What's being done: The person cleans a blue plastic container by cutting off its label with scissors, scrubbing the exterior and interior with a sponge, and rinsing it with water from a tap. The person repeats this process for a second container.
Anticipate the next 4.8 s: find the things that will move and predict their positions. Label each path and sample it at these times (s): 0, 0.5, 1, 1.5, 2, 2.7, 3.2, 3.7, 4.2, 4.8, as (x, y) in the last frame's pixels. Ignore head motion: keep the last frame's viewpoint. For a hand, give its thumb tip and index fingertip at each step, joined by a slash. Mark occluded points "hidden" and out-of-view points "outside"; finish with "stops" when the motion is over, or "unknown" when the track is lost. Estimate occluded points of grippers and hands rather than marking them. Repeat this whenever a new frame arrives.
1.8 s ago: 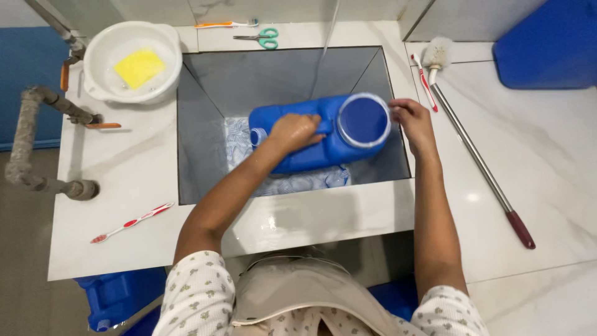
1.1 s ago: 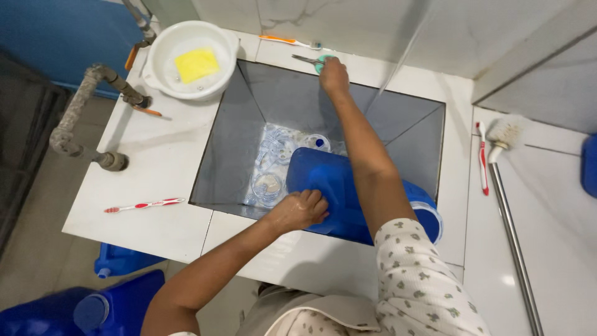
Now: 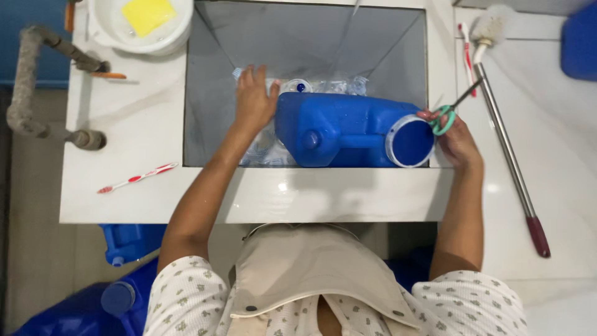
blue plastic jerrycan: (347, 131) (271, 134) (259, 138) (257, 136) (264, 134) (264, 140) (264, 140) (264, 140) (263, 133) (258, 135)
round blue screw lid: (411, 142) (283, 139) (262, 142) (263, 142) (275, 140) (276, 146) (276, 146) (276, 146) (276, 146) (267, 144)
green-handled scissors: (451, 110) (295, 133) (261, 131) (263, 151) (260, 150) (253, 121) (263, 107) (311, 85) (334, 91) (276, 130)
white plastic seal strip: (392, 140) (289, 118) (270, 123) (289, 123) (297, 126) (275, 133) (261, 164) (310, 155) (286, 133) (258, 106)
left hand: (279, 83)/(266, 71) (279, 121)/(281, 112) (259, 126)/(264, 118) (264, 121)/(264, 113) (265, 120)/(266, 114) (257, 121)/(252, 121) (246, 185)/(245, 178) (370, 182)/(362, 193) unknown
right hand: (438, 113)/(425, 116) (287, 133)/(295, 118) (262, 131)/(268, 120) (281, 141)/(280, 163) (263, 143)/(265, 164) (280, 127)/(280, 116) (280, 118)/(286, 105) (300, 97)/(302, 97) (326, 94)/(314, 95) (266, 128)/(276, 117)

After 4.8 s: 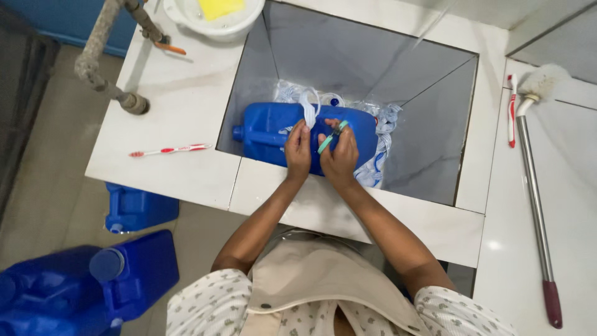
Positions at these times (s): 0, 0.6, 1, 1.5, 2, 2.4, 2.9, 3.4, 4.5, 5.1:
round blue screw lid: (316, 147) (319, 147) (322, 143) (317, 152) (369, 50) (266, 62) (222, 38) (195, 33) (270, 46) (284, 61)
green-handled scissors: (333, 135) (324, 77) (335, 130) (275, 118) (434, 38) (350, 37) (359, 2) stops
white plastic seal strip: (309, 107) (278, 147) (292, 145) (313, 206) (321, 48) (295, 94) hidden hidden hidden hidden
yellow and green sponge: (220, 7) (220, 7) (220, 7) (220, 7) (220, 7) (220, 7) (220, 7) (220, 7) (289, 50) (299, 50)
left hand: (307, 131)/(305, 121) (279, 143)/(283, 136) (301, 147)/(305, 141) (301, 173)/(311, 170) (319, 54)/(307, 41) (251, 73)/(249, 65) (194, 56)/(190, 17) (158, 50)/(160, 12) (238, 29)/(275, 27) (259, 41)/(292, 47)
right hand: (320, 132)/(332, 122) (316, 87)/(314, 77) (326, 137)/(337, 120) (288, 129)/(285, 116) (418, 30)/(422, 28) (345, 54)/(358, 53) outside outside (267, 37)/(278, 21) (291, 52)/(295, 34)

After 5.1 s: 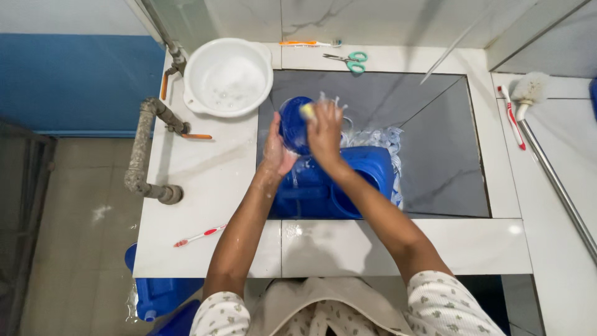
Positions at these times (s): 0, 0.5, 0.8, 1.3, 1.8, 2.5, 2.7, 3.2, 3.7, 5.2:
blue plastic jerrycan: (331, 185) (331, 185) (331, 185) (354, 176) (354, 157) (343, 147) (327, 156) (322, 155) stops
round blue screw lid: (298, 125) (288, 129) (232, 149) (223, 156) stops
yellow and green sponge: (308, 112) (299, 105) (362, 155) (379, 133) (370, 88) (330, 140) (330, 180) (318, 171) (314, 166) (356, 171)
left hand: (277, 116)/(306, 116) (290, 134)/(295, 131) (271, 172)/(259, 145) (357, 176)/(344, 167) (353, 153)/(336, 150) (327, 139)/(312, 147) (299, 143)/(288, 155) (286, 144)/(277, 159) (285, 143)/(276, 160) (287, 138)/(281, 154)
right hand: (307, 121)/(309, 107) (301, 105)/(308, 99) (352, 155)/(360, 142) (369, 124)/(371, 117) (378, 96)/(377, 91) (339, 160)/(336, 153) (337, 191)/(335, 180) (330, 172)/(328, 156) (324, 171)/(322, 157) (355, 179)/(354, 170)

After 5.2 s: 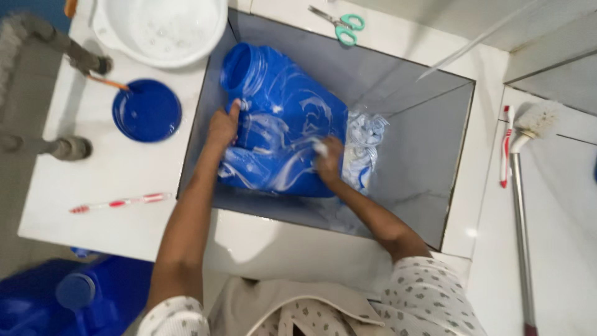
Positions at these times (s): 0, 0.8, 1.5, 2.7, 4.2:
blue plastic jerrycan: (283, 126) (283, 127) (298, 138) (303, 139) (299, 118)
yellow and green sponge: (321, 147) (287, 84) (329, 70) (322, 61) (288, 140)
left hand: (239, 101)/(231, 118) (235, 102)/(226, 117) (267, 126)/(260, 127) (280, 116)/(274, 101) (272, 82)/(259, 70)
right hand: (313, 160)/(314, 150) (289, 106)/(298, 91) (333, 66)/(332, 63) (303, 59)/(310, 58) (294, 152)/(297, 131)

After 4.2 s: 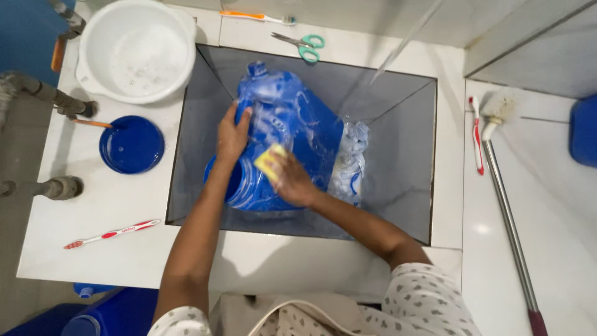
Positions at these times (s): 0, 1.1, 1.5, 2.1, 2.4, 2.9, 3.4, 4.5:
blue plastic jerrycan: (280, 140) (286, 134) (323, 160) (330, 143) (332, 151) (329, 164) (321, 157) (317, 145)
yellow and green sponge: (271, 161) (277, 155) (385, 113) (397, 75) (398, 75) (362, 81) (380, 78) (363, 62)
left hand: (250, 109)/(237, 100) (261, 107)/(246, 99) (326, 154)/(309, 131) (333, 139)/(321, 130) (335, 147)/(324, 135) (333, 154)/(322, 139) (328, 145)/(314, 133) (323, 139)/(310, 129)
right hand: (279, 172)/(279, 152) (260, 185)/(267, 154) (382, 129)/(376, 113) (394, 93)/(400, 93) (398, 75)/(394, 75) (342, 90)/(360, 91) (365, 86)/(387, 75) (348, 79)/(363, 53)

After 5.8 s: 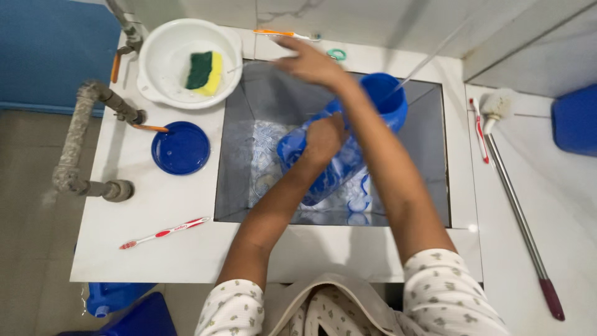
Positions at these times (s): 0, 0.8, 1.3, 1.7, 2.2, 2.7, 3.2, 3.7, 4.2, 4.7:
blue plastic jerrycan: (338, 145) (329, 146) (359, 145) (368, 146) (334, 147) (293, 159) (241, 137) (136, 175) (161, 168) (172, 148)
green-handled scissors: (334, 54) (334, 54) (334, 54) (334, 54) (334, 54) (334, 54) (334, 54) (322, 58) (324, 66) (324, 66)
red and white toothbrush: (479, 130) (479, 130) (479, 130) (479, 130) (479, 130) (479, 130) (479, 130) (479, 130) (479, 130) (378, 143)
left hand: (347, 135)/(338, 125) (327, 135)/(309, 127) (380, 128)/(384, 108) (385, 131)/(395, 118) (325, 133)/(321, 123) (255, 159)/(247, 154) (158, 154)/(141, 145) (43, 187)/(27, 184) (58, 174)/(46, 171) (70, 131)/(59, 128)
right hand: (286, 63)/(288, 45) (390, 84)/(383, 89) (394, 82)/(384, 83) (388, 85)/(381, 91) (385, 92)/(377, 99) (359, 95)/(354, 102) (333, 85)/(328, 80) (316, 75)/(324, 61) (411, 134)/(412, 134) (376, 155)/(371, 144)

